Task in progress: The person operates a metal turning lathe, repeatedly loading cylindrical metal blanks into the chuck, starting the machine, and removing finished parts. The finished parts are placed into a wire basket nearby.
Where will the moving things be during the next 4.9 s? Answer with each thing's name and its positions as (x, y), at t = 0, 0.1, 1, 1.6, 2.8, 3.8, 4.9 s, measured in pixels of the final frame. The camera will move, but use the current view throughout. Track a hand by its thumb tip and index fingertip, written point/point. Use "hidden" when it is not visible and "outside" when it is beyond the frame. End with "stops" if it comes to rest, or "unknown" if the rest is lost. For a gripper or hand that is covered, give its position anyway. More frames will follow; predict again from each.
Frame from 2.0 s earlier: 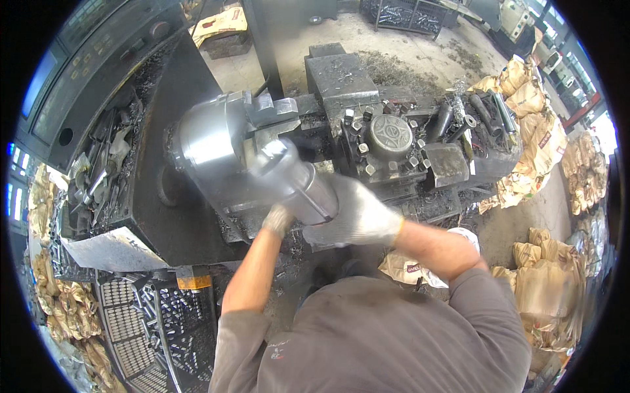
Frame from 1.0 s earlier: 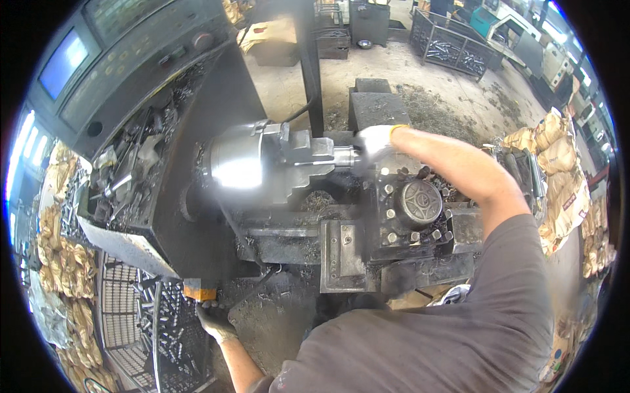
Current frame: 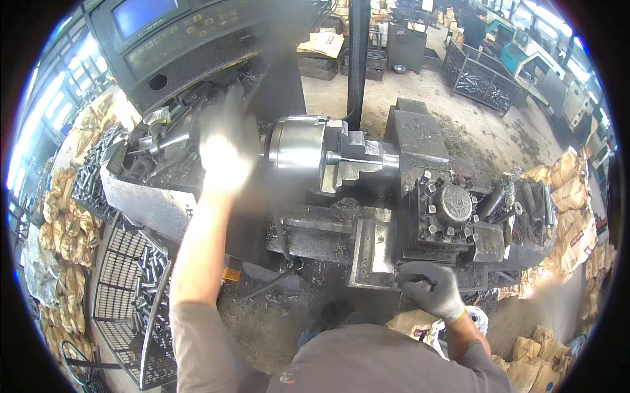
left hand: (246, 119)/(235, 91) (252, 82)/(235, 53) outside outside (151, 361)/(155, 363) (152, 361)/(156, 363) outside
right hand: (406, 286)/(404, 272) (402, 291)/(400, 277) (262, 385)/(258, 380) outside (168, 277)/(177, 268) (166, 251)/(168, 243) unknown

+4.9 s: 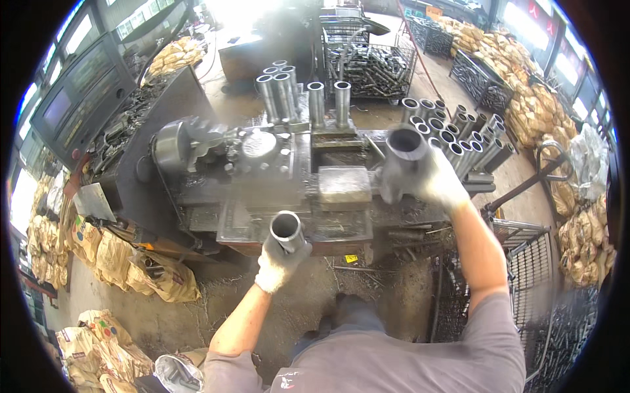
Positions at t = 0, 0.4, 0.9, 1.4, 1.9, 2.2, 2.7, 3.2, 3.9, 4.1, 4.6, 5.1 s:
flared steel tube: (286, 234) (257, 224) (258, 215) (258, 215) (258, 215) (258, 215) (258, 215) (258, 215) (258, 215) (258, 215) (258, 215) (199, 232)
flared steel tube: (402, 160) (299, 97) (301, 97) (293, 93) stops
machined steel tube: hidden (230, 137) (230, 137) (230, 137) (235, 139) (232, 138) (237, 139) (236, 144) (197, 214) (226, 230) (288, 248) (292, 226)
left hand: (312, 253)/(303, 237) (282, 234)/(275, 226) (212, 226)/(213, 211) (180, 141)/(168, 129) (180, 145)/(168, 132) (182, 144)/(170, 130) (181, 140)/(171, 129) (177, 143)/(167, 133) (202, 214)/(215, 209) (225, 224)/(234, 225) (237, 246)/(230, 218) (193, 224)/(207, 221)
right hand: (395, 183)/(398, 164) (296, 104)/(309, 92) (302, 107)/(314, 99) (274, 131)/(269, 130) (236, 145)/(247, 140) (238, 147)/(244, 143) (233, 121)/(241, 116) (242, 161)/(244, 156) (208, 241)/(224, 208) (230, 259)/(248, 255) (274, 264)/(277, 238) (289, 247)/(299, 231)

